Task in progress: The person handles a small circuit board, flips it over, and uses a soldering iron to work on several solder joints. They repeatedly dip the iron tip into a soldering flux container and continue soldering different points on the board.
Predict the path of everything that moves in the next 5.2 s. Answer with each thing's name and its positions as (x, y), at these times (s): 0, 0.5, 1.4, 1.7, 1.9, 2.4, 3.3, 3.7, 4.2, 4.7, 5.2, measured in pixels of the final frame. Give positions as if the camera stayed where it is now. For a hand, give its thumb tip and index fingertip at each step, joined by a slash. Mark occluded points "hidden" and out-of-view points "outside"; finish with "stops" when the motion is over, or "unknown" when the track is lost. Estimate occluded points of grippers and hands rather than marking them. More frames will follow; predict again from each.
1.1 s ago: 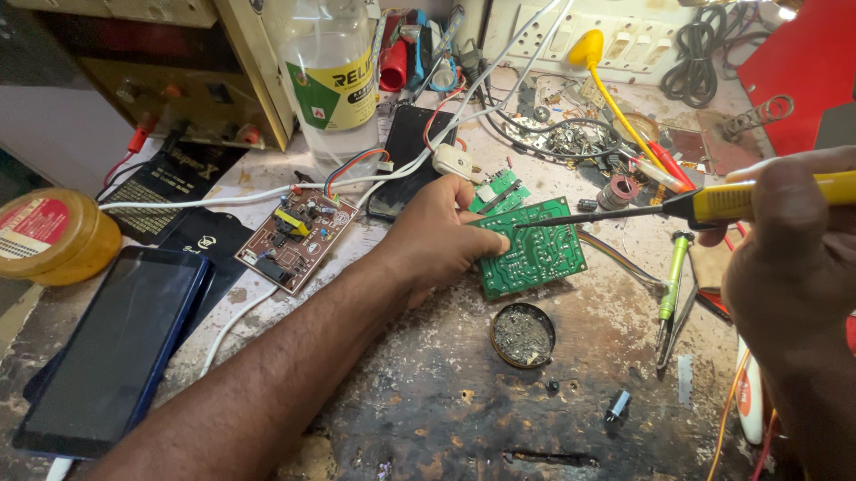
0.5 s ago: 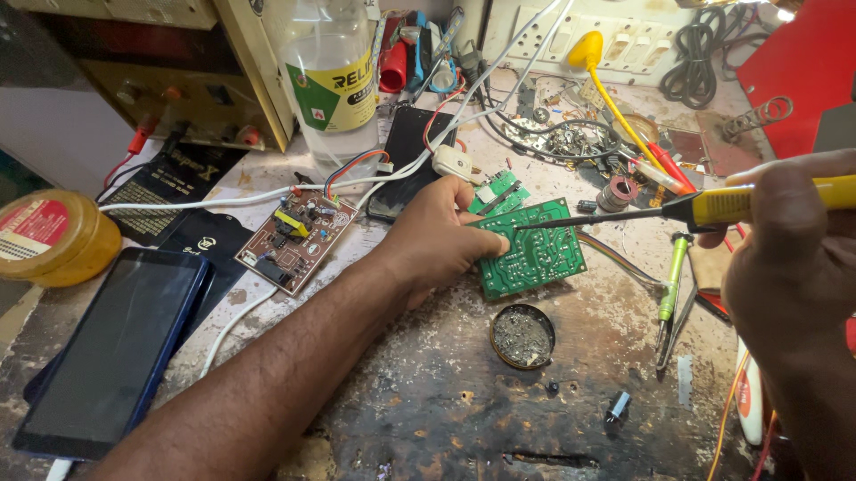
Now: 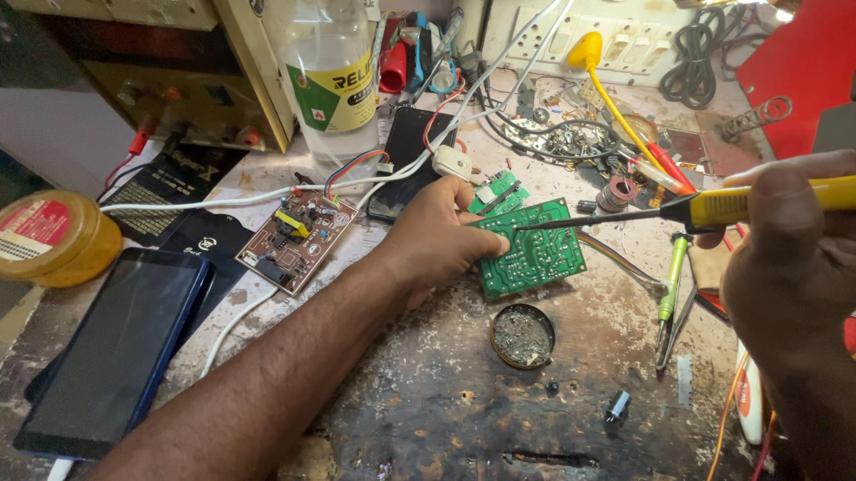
green-backed circuit board with wires: (530, 250) (529, 250) (529, 250) (528, 249) (530, 249) (527, 250) (520, 251) (522, 230) (534, 236) (553, 216) (594, 238)
yellow soldering iron: (720, 207) (719, 208) (719, 209) (720, 207) (721, 207) (721, 209) outside outside (810, 116) outside outside
left hand: (501, 246)/(477, 209) (500, 245)/(475, 209) (501, 245)/(477, 209) (501, 246)/(478, 209) (499, 246)/(476, 209) (499, 244)/(475, 210) (495, 248)/(472, 216) (492, 230)/(466, 199) (502, 236)/(477, 199) (525, 236)/(482, 195) (590, 313)/(543, 224)
right hand: (780, 185)/(745, 203) (777, 183)/(747, 204) (781, 181)/(748, 205) (781, 177)/(749, 200) (781, 182)/(751, 207) (772, 174)/(742, 202) outside outside (768, 133)/(851, 96) (519, 310)/(638, 152) (553, 320)/(633, 151)

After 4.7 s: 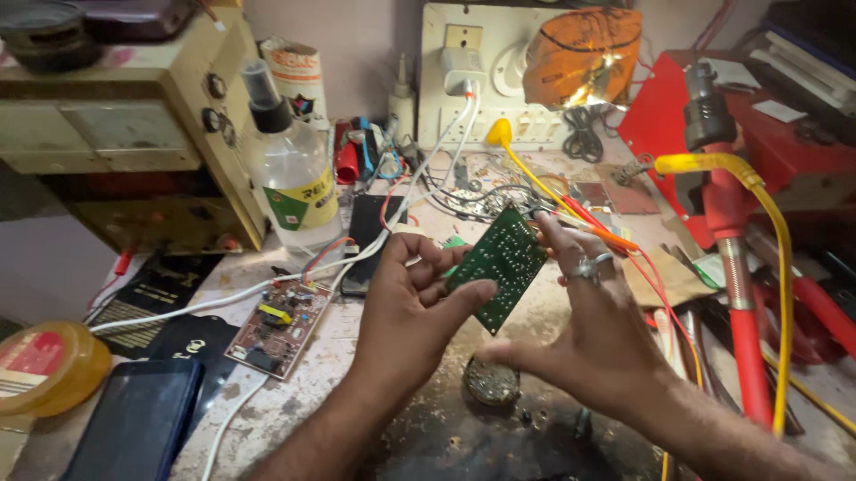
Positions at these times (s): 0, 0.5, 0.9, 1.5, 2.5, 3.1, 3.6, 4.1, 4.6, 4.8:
green-backed circuit board with wires: (499, 269) (531, 281) (536, 303) (534, 301) (520, 273) (517, 281) (520, 287) (463, 273) stops
yellow soldering iron: (675, 164) (675, 164) (675, 164) (675, 164) (675, 164) (675, 164) (675, 164) (702, 163) (732, 172) (660, 250)
left hand: (480, 288)/(439, 260) (539, 343)/(488, 278) (521, 324)/(520, 287) (515, 317)/(516, 285) (505, 306)/(486, 268) (480, 307)/(488, 253) (481, 308)/(493, 259) (454, 280)/(441, 254) (457, 277)/(449, 257) (461, 279)/(456, 260)
right hand: (488, 353)/(550, 210) (516, 356)/(548, 209) (516, 379)/(540, 217) (516, 381)/(542, 217) (504, 335)/(549, 210) (543, 282)/(551, 252) (547, 277)/(552, 255) (673, 190)/(750, 169) (701, 182)/(716, 179) (681, 253)/(682, 239)

